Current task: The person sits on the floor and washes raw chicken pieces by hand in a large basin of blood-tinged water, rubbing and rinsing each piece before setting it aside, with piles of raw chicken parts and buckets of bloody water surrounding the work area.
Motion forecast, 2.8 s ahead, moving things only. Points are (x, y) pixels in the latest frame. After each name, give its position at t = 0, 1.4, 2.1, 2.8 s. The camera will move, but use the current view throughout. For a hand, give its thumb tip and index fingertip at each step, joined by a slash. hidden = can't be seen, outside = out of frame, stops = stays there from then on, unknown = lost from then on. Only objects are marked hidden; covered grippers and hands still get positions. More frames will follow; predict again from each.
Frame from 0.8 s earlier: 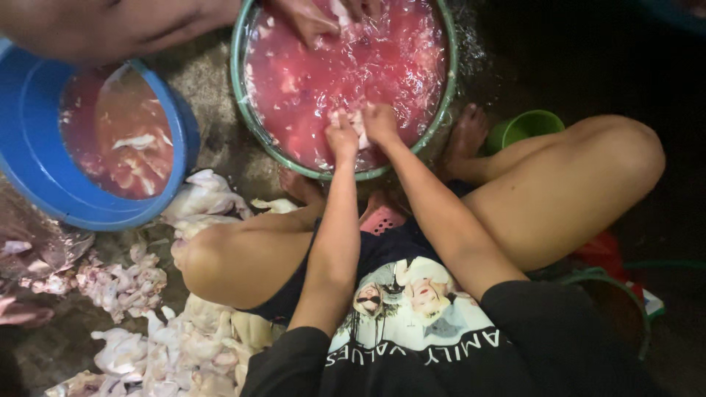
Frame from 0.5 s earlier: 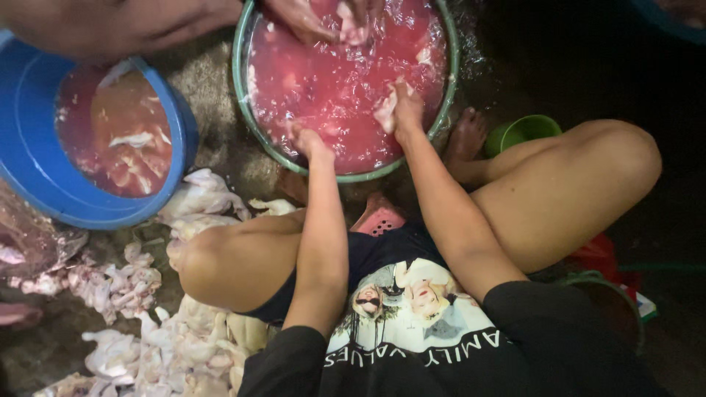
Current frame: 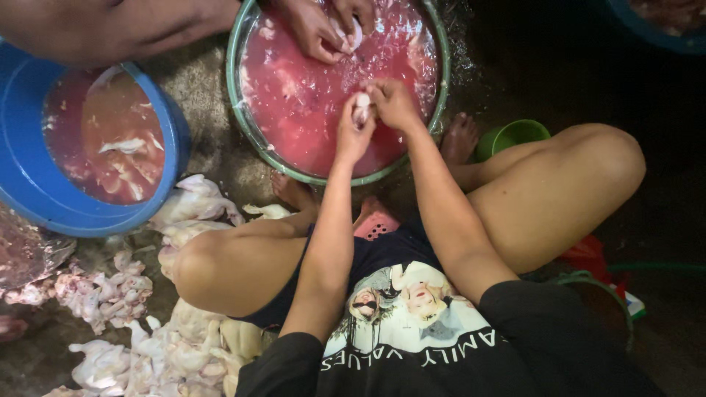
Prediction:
pale raw chicken piece: (362, 108) (370, 124) (364, 118) (378, 130)
left hand: (374, 111)/(362, 89) (370, 116)/(376, 112) (370, 120)/(375, 118) (383, 125)/(387, 128)
right hand: (364, 83)/(360, 79) (368, 95)/(362, 103) (357, 105)/(355, 113) (373, 94)/(367, 93)

